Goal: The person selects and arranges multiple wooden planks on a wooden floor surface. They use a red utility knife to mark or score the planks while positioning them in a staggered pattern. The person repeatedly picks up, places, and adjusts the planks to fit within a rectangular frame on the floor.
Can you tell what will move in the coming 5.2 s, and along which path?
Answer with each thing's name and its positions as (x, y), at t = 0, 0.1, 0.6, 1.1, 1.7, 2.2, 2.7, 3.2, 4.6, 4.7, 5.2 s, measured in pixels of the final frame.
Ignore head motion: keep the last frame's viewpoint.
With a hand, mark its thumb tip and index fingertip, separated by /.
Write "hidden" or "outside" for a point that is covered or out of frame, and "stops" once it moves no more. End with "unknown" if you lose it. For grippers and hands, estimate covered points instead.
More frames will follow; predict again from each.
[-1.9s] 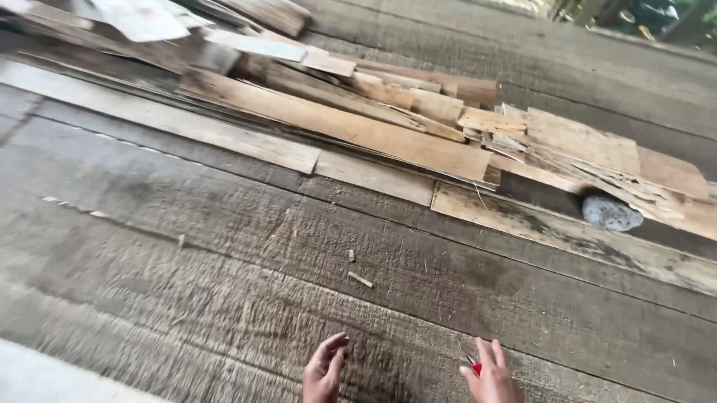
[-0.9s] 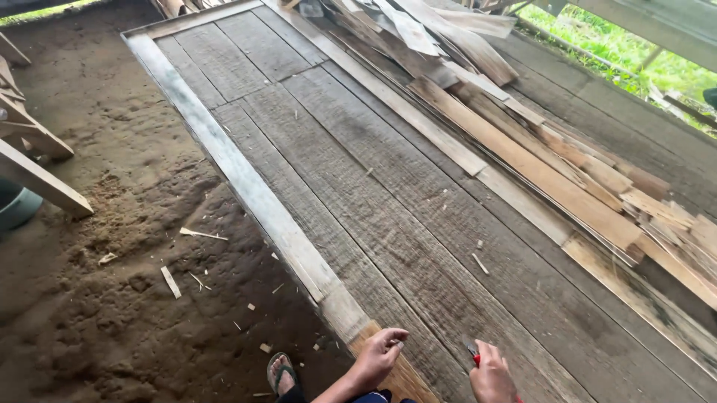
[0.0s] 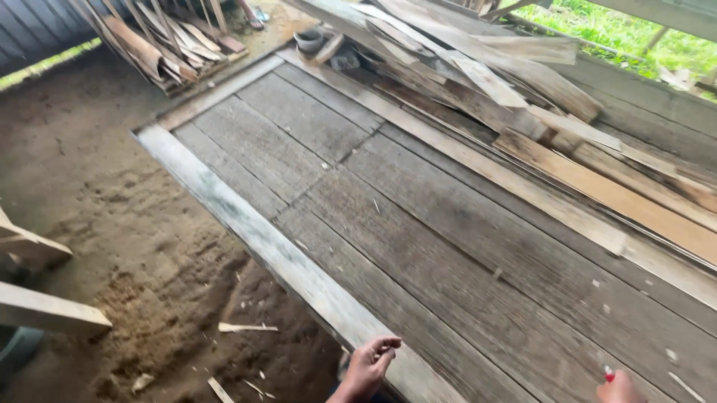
red utility knife: (609, 377) (559, 331) (401, 222) (392, 206) stops
stack of thin wooden planks: (414, 63) (414, 63) (414, 63) (414, 63) (417, 79) (425, 79) (423, 81) (427, 77) (413, 63) (409, 62) (390, 30)
long plank with brown speckles: hidden hidden (409, 32) (409, 32) (409, 32) (425, 40) (434, 50) (441, 52) hidden hidden outside
short pale plank with a knot: (488, 82) (488, 82) (488, 82) (488, 82) (488, 82) (481, 79) (478, 81) (482, 77) (462, 54) (457, 50) (470, 13)
short gray-green plank with chipped corner: hidden hidden (457, 61) (457, 61) (457, 61) (455, 59) (454, 59) (455, 59) (445, 41) (439, 38) (433, 8)
left hand: (394, 351)/(400, 342) (377, 324)/(383, 317) (348, 225)/(354, 223) (359, 140)/(367, 136) (392, 67)/(385, 68) (391, 39)/(394, 45) (399, 31)/(392, 52) (399, 32)/(384, 48) (386, 17)/(385, 20) (380, 12)/(379, 15) outside
right hand: (600, 370)/(603, 367) (556, 335)/(564, 327) (393, 233)/(401, 213) (387, 144)/(402, 132) (429, 85)/(426, 45) (442, 80)/(436, 51) (438, 76)/(429, 55) (436, 72)/(427, 53) (423, 65)/(417, 31) (431, 69)/(429, 32) (441, 37)/(442, 0)

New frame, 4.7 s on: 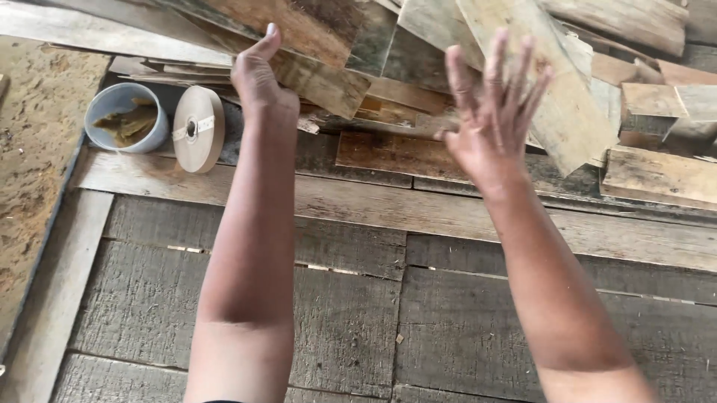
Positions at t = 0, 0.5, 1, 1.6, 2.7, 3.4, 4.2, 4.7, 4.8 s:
stack of thin wooden planks: (330, 43) (264, 22) (372, 321) outside outside (606, 375) outside outside outside
long plank with brown speckles: hidden outside (455, 288) outside outside outside outside stops
short pale plank with a knot: (540, 74) outside outside outside outside outside outside outside outside
short gray-green plank with chipped corner: (437, 25) outside (618, 294) hidden outside outside outside outside outside
left hand: (281, 30)/(272, 24) (197, 47)/(200, 49) outside outside outside outside outside outside (612, 402)/(583, 366)
right hand: (452, 109)/(452, 51) (541, 91)/outside outside outside outside outside outside outside outside

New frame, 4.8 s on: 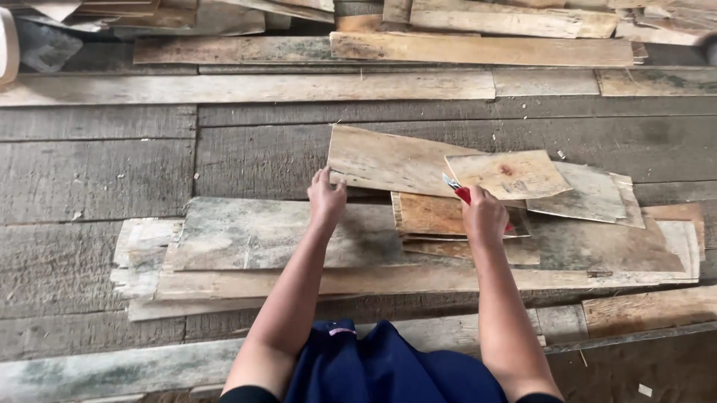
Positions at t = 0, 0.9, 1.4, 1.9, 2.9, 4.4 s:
red utility knife: (467, 197) (471, 265) (475, 204) (441, 223) (343, 211) (321, 173)
long plank with brown speckles: (450, 170) (472, 177) (382, 173) (358, 185) (91, 202) (209, 141)
short pale plank with a knot: (507, 176) (442, 239) (432, 280) stops
short gray-green plank with chipped corner: (585, 193) (571, 186) (484, 170) (451, 195) (417, 204) (417, 204)
left hand: (345, 184)/(331, 169) (366, 182)/(384, 170) (268, 185)/(272, 171) (315, 178)/(318, 181) (37, 228)/(47, 222) (25, 145)/(15, 131)
right hand: (462, 202)/(469, 199) (459, 255)/(464, 251) (472, 203)/(472, 195) (439, 214)/(437, 207) (325, 192)/(345, 189) (317, 152)/(317, 162)

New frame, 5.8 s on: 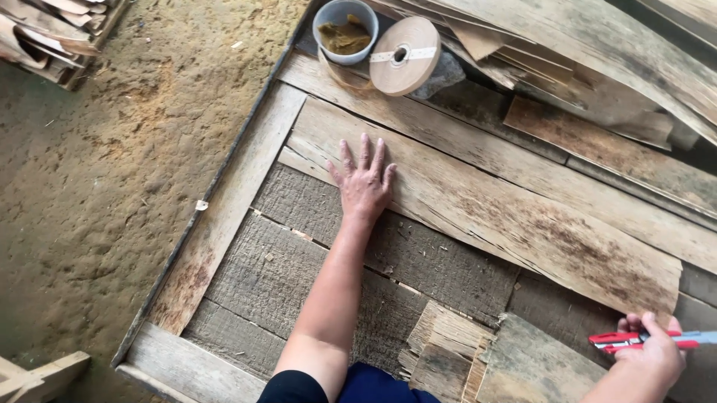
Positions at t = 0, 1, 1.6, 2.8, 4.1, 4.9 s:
red utility knife: (648, 340) (605, 268) (467, 215) (422, 190) (540, 235) (547, 249)
long plank with brown speckles: (479, 205) (437, 197) (483, 211) (489, 205) (450, 200) (451, 200)
left hand: (395, 164)/(381, 138) (384, 164)/(380, 137) (380, 151)/(363, 129) (375, 137)/(346, 110) (381, 135)/(348, 110) (370, 139)/(343, 107)
right hand: (643, 316)/(672, 319) (576, 263)/(610, 255) (465, 227)/(469, 228) (421, 199)/(425, 196) (535, 243)/(544, 227) (541, 258)/(550, 244)

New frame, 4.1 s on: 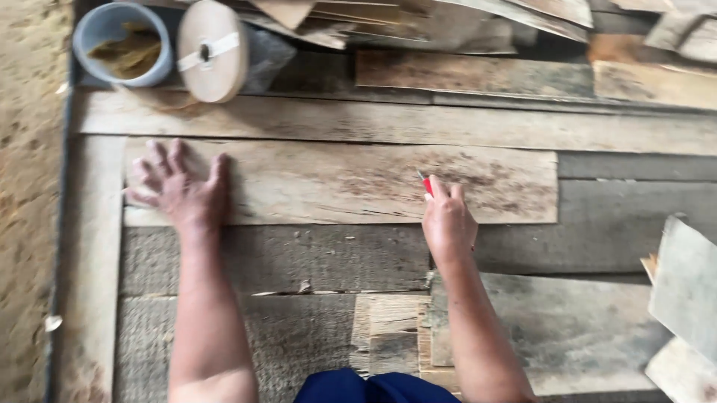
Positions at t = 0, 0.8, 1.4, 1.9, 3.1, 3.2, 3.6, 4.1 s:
red utility knife: (429, 188) (440, 200) (624, 335) (672, 390) (432, 341) (402, 320) (328, 282) (309, 287)
long plank with brown speckles: (342, 184) (343, 182) (358, 189) stops
short pale plank with a knot: (688, 376) (688, 376) (688, 376) (688, 378) (325, 299) (303, 290) (236, 272) (227, 269)
left hand: (225, 157)/(177, 142) (214, 166)/(166, 142) (429, 341)/(416, 315) (452, 344)/(435, 318) (250, 351)/(252, 338) (227, 341)/(225, 327) (176, 341)/(144, 329) (196, 321)/(174, 301)
right hand: (427, 198)/(430, 178) (437, 211)/(441, 193) (617, 343)/(618, 336) (659, 398)/(672, 386) (408, 341)/(414, 324) (376, 322)/(385, 304) (305, 287)/(315, 268) (290, 290)/(301, 273)

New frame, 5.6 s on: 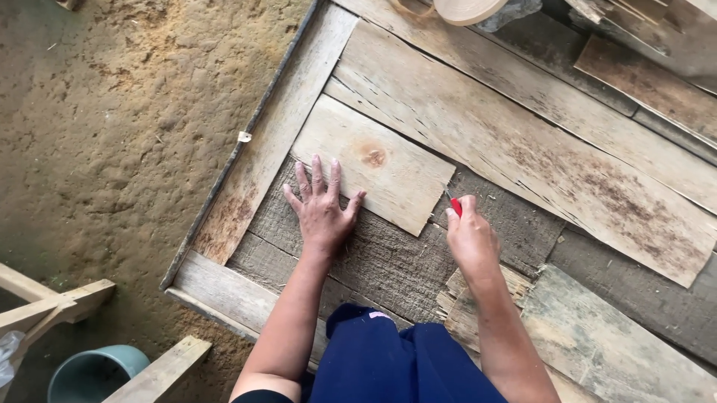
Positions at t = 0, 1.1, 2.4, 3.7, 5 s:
red utility knife: (457, 208) (475, 231) (607, 344) outside (579, 292)
short gray-green plank with chipped corner: outside outside outside (514, 271) (481, 206)
left hand: (365, 194)/(337, 163) (369, 196)/(339, 164) (448, 297)/(439, 284) (582, 359)/(565, 349) (434, 231)/(437, 207)
right hand: (452, 211)/(457, 207) (470, 237)/(476, 234) (605, 354)/(613, 334) outside (565, 272)/(568, 270)

